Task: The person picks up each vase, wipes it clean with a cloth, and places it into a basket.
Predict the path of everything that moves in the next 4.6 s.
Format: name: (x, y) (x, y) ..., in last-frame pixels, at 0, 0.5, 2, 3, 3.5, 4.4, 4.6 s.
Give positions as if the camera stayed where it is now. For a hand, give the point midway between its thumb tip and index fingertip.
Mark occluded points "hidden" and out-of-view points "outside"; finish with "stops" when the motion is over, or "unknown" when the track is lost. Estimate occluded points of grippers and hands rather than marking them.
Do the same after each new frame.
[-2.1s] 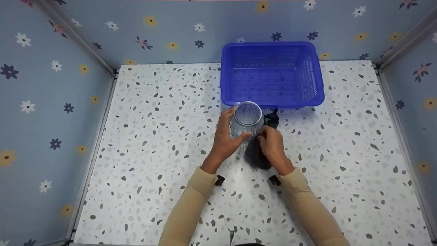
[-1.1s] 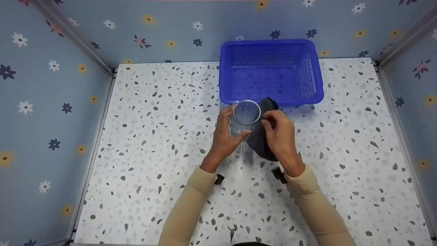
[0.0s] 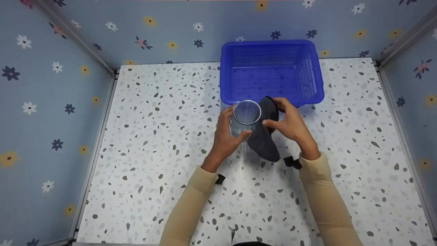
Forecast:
clear glass vase: (245, 120) (245, 120) (246, 120) (246, 120) (246, 120) (241, 119) (236, 119)
dark gray cloth: (264, 132) (270, 132) (284, 153) (277, 162) (268, 165) (271, 168) (270, 168)
left hand: (239, 117) (239, 117) (239, 117) (239, 117) (239, 116) (235, 117) (230, 116)
right hand: (262, 108) (275, 108) (302, 144) (287, 147) (275, 151) (280, 152) (280, 151)

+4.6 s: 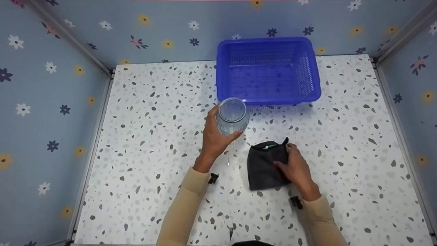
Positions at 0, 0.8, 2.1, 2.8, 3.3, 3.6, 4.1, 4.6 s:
clear glass vase: (232, 118) (209, 114) (207, 113) (200, 99) (209, 72) (223, 63) (243, 60) (250, 67)
left hand: (227, 115) (203, 111) (201, 111) (194, 98) (205, 71) (218, 62) (243, 59) (257, 66)
right hand: (277, 149) (279, 150) (288, 97) stops

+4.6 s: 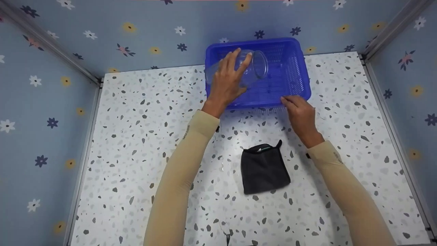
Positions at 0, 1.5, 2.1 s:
clear glass vase: (238, 70) (244, 87) (244, 85)
left hand: (245, 69) (257, 82) (252, 81)

